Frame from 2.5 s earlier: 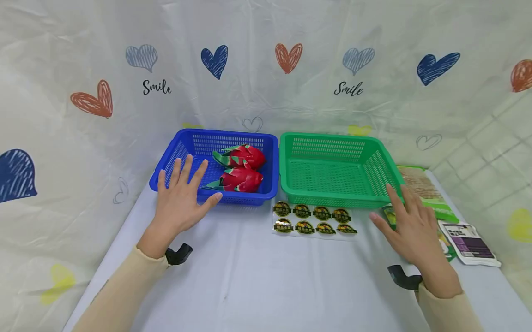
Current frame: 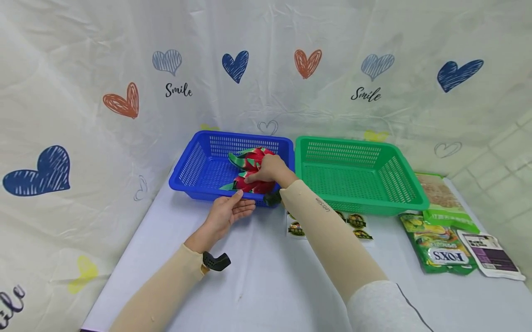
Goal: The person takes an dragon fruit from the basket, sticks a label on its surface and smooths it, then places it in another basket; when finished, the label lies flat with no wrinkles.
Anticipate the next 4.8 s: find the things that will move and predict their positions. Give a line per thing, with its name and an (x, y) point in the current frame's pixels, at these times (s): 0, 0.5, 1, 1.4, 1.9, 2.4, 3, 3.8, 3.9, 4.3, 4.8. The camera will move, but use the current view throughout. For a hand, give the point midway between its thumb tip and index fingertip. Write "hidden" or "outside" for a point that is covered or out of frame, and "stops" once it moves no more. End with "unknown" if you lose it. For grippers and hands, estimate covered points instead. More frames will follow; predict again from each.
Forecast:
red dragon fruit: (252, 184) (253, 183) (255, 175) (266, 172) (289, 186) (314, 229) (332, 276) (324, 271) stops
left hand: (253, 195) (248, 193) (248, 193) (248, 192) (249, 193) (250, 193) (249, 192) (250, 191) (250, 191) (250, 191) (269, 203)
right hand: (261, 179) (263, 175) (267, 172) (278, 165) (305, 179) (333, 223) (349, 268) (339, 262) (339, 262) (341, 254) (352, 243)

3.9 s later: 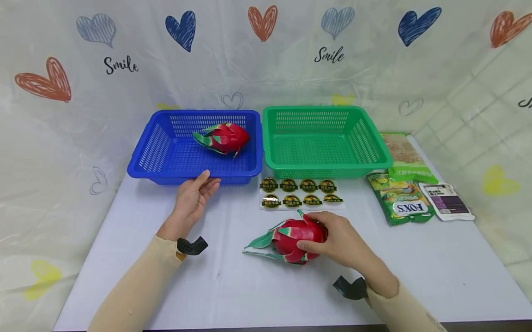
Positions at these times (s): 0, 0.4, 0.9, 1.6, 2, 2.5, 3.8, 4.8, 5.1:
white sheet of stickers: (300, 193) (300, 193) (300, 193) (308, 193) (310, 196) (309, 200) (316, 203) (320, 193) (320, 193)
round black and gold label: (269, 185) (269, 185) (269, 185) (269, 185) (280, 190) (285, 194) (296, 196) (312, 219) (311, 220)
round black and gold label: (288, 185) (288, 185) (288, 185) (288, 185) (300, 188) (304, 192) (311, 194) (307, 186) (307, 186)
left hand: (216, 172) (216, 172) (238, 182) (270, 187) (280, 189) (285, 192) (290, 191) (310, 218) (311, 224)
right hand: (309, 231) (311, 224) (320, 212) (332, 209) (329, 202) (310, 188) (311, 192) (325, 209) (329, 215)

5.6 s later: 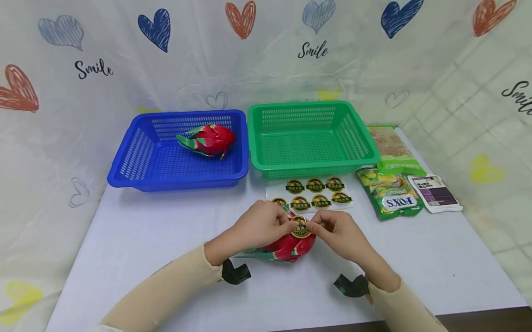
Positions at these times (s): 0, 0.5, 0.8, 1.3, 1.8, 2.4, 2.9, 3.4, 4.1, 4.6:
left hand: (297, 233) (293, 233) (293, 230) (292, 231) (294, 241) (291, 236) (291, 232) (292, 224) (296, 240) (274, 174)
right hand: (316, 230) (318, 232) (316, 225) (318, 229) (322, 236) (321, 230) (315, 224) (323, 227) (341, 212) (300, 234)

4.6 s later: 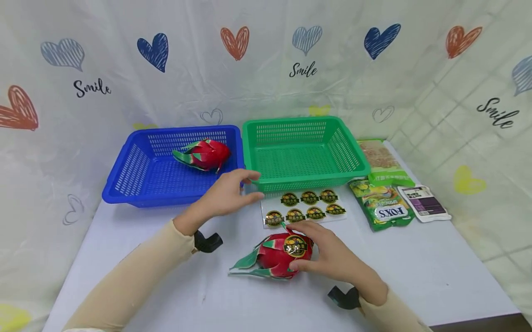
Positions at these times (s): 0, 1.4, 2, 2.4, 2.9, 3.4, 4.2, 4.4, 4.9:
red dragon fruit: (282, 255) (277, 246) (284, 191) (282, 149) (285, 139) (280, 139) stops
round black and gold label: (295, 245) (299, 239) (321, 187) hidden hidden hidden (300, 137) stops
left hand: (268, 185) (252, 159) (251, 158) (251, 156) (252, 159) (252, 160) (252, 161) (252, 160) (246, 153)
right hand: (295, 244) (290, 234) (314, 179) (316, 137) (306, 130) (301, 136) (308, 124) (311, 124) (310, 134)

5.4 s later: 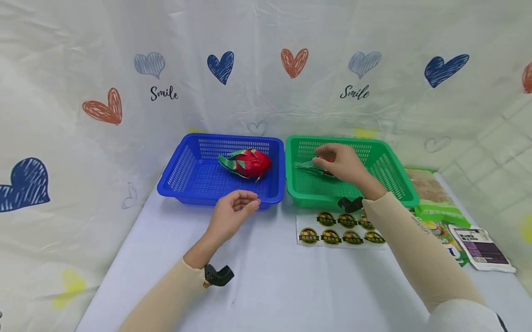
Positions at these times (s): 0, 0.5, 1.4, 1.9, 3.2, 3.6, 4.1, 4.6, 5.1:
red dragon fruit: (249, 163) (249, 163) (246, 163) (246, 165) (266, 168) (289, 187) (322, 228) (332, 267) (337, 286)
left hand: (264, 200) (240, 203) (234, 199) stops
right hand: (321, 157) (266, 156) (251, 160) (250, 161) (274, 164) (299, 183) (332, 226) (343, 264) (345, 283)

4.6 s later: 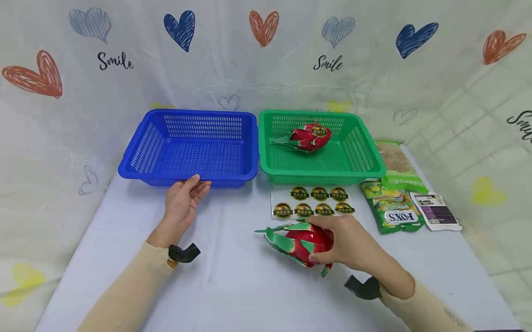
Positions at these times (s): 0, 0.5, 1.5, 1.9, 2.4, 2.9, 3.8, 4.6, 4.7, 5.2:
red dragon fruit: (305, 243) (310, 260) stops
white sheet of stickers: (312, 202) (312, 202) (312, 202) (324, 195) (320, 200) (321, 205) (318, 208) (315, 203) stops
round black and gold label: (299, 193) (299, 193) (299, 193) (299, 193) (302, 196) (309, 199) (309, 200) (325, 213) (326, 216) (335, 240)
left hand: (203, 178) (202, 178) (284, 196) (297, 193) (297, 197) (303, 199) (304, 199) (309, 196) (317, 205) (332, 242)
right hand: (314, 240) (316, 257) (312, 260) (312, 264) (334, 230) (332, 203) (323, 199) (340, 212) (342, 216) (348, 245)

